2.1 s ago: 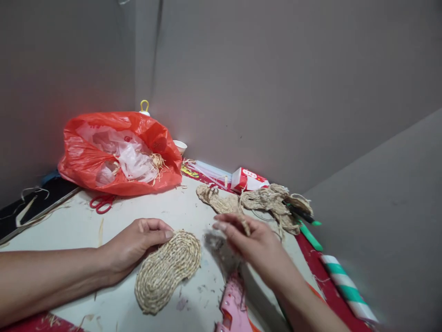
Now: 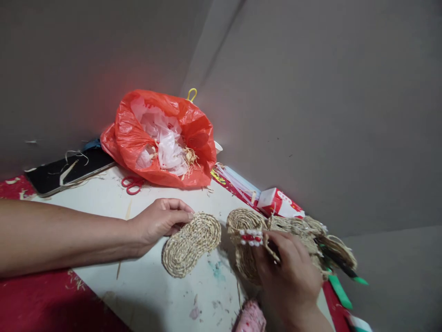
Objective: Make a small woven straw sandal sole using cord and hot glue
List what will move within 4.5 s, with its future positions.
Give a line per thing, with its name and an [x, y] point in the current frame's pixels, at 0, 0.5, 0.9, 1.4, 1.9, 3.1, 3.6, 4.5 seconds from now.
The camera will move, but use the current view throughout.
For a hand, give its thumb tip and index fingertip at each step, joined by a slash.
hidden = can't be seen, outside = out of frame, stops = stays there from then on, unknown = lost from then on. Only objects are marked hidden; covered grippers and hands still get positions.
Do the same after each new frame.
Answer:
plain woven straw sole: [191, 243] [196, 257] [194, 262] [195, 264] [195, 264] [199, 241] [203, 247] [186, 241]
straw sandal with red and white beads: [247, 242] [233, 225] stops
braided straw cord: [271, 251] [285, 258] [258, 240] [245, 244] [241, 242] [212, 246] [308, 312] [239, 270]
left hand: [199, 219]/[193, 219] [206, 231]/[200, 231] [212, 240]/[205, 238] [211, 240]/[206, 241] [206, 243]/[202, 243] [207, 239]/[206, 237] [207, 239]/[204, 238] [201, 218]/[191, 218]
right hand: [260, 242]/[258, 237] [241, 255]/[237, 242] [216, 240]/[216, 243] [210, 241]/[213, 239] [209, 239]/[210, 239] [213, 247]/[202, 270] [227, 248]/[217, 269] outside

